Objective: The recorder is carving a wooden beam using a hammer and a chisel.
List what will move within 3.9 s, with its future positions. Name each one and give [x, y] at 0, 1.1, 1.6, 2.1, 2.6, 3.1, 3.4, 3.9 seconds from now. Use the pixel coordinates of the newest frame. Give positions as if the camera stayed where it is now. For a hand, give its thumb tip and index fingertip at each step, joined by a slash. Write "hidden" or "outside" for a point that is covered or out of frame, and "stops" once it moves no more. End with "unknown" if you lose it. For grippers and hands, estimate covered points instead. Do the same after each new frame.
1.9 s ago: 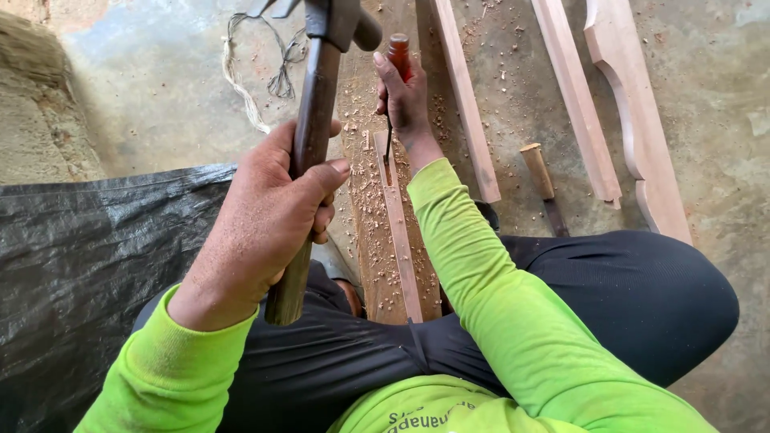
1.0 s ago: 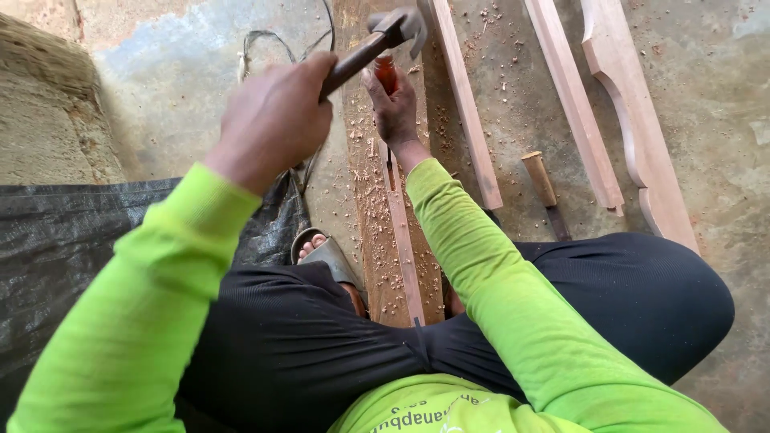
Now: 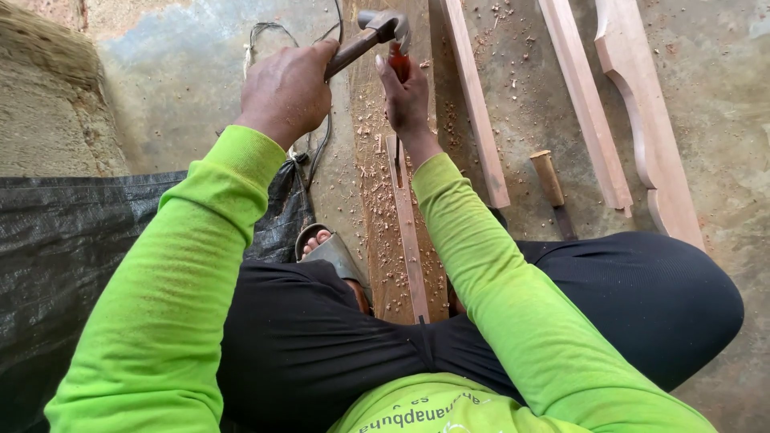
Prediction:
claw hammer with wooden handle: [340, 61] [354, 25] [326, 61] [315, 110] [315, 109] [307, 111] [316, 108] [334, 100]
chisel with red-orange handle: [398, 96] [398, 103] [402, 91] [401, 95] [383, 110] [395, 103] [401, 105] [392, 120]
left hand: [318, 78]/[332, 54] [328, 49]/[343, 42] [290, 83]/[311, 67] [298, 144]/[303, 97] [293, 140]/[303, 100] [286, 140]/[296, 93] [296, 141]/[303, 90] [316, 121]/[314, 74]
right hand: [380, 59]/[387, 75] [381, 66]/[387, 78] [387, 51]/[391, 63] [386, 71]/[390, 59] [361, 91]/[356, 74] [374, 92]/[372, 64] [385, 94]/[388, 64] [367, 119]/[373, 105]

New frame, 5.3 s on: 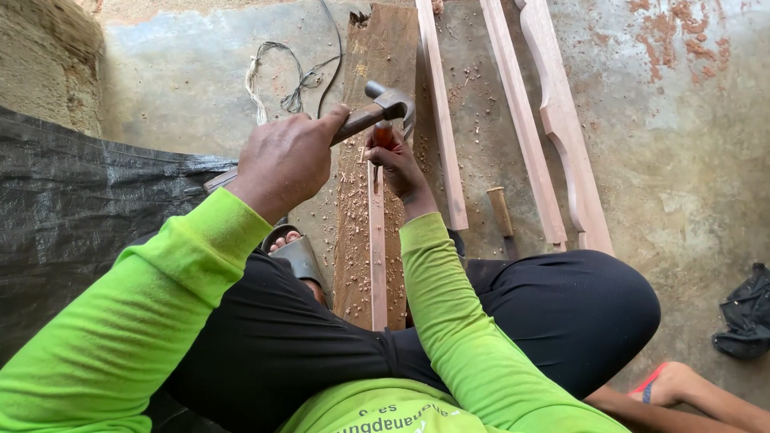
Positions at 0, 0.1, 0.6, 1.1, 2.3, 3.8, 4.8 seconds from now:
chisel with red-orange handle: [381, 147] [382, 148] [351, 152] [391, 146] [382, 136] [389, 133] [397, 132]
left hand: [315, 142]/[343, 114] [323, 139]/[345, 103] [323, 147]/[346, 114] [321, 137]/[341, 99] [317, 144]/[337, 102] [318, 137]/[337, 102] [317, 141]/[339, 115]
right hand: [367, 153]/[369, 141] [365, 153]/[368, 140] [334, 161]/[325, 147] [381, 151]/[384, 139] [370, 140]/[374, 130] [374, 125]/[381, 104] [385, 125]/[391, 116]

